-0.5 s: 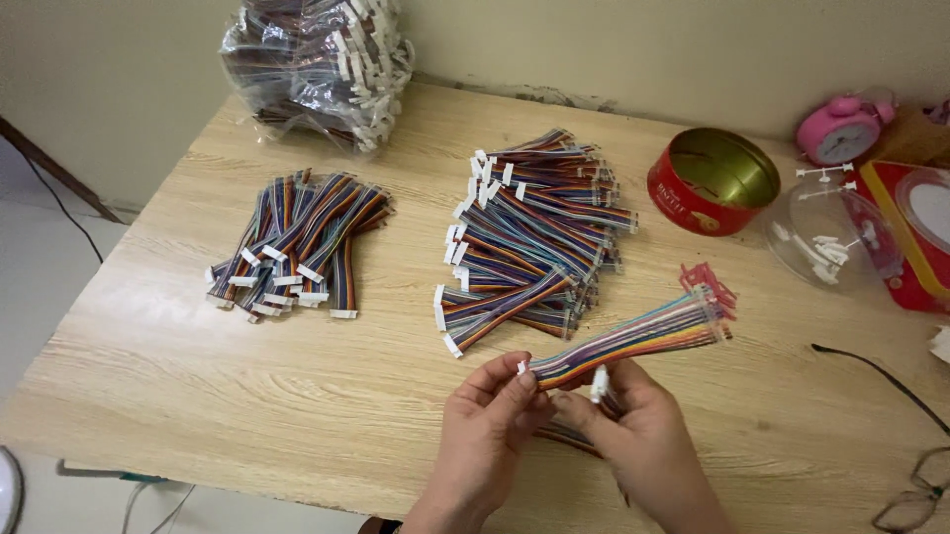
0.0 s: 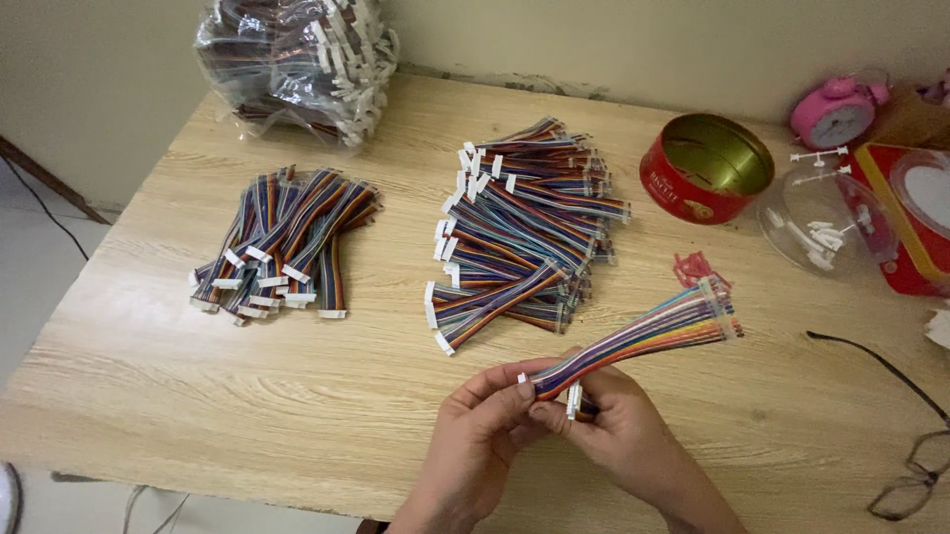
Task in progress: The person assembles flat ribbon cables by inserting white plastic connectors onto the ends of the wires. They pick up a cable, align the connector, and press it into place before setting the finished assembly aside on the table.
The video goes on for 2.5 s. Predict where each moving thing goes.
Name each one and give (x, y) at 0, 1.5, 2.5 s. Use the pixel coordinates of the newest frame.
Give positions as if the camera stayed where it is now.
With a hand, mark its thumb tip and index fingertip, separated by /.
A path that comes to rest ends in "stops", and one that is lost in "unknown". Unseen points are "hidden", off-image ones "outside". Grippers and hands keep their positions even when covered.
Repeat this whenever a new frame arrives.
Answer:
rainbow ribbon cable with white connector: (631, 340) (619, 350) (607, 345)
small bunch of rainbow ribbon cables: (585, 406) (641, 423) (639, 422)
left hand: (525, 384)/(546, 370) (523, 388)/(524, 370) (529, 404)/(529, 385)
right hand: (538, 415)/(534, 389) (550, 407)/(572, 398) (551, 406)/(574, 406)

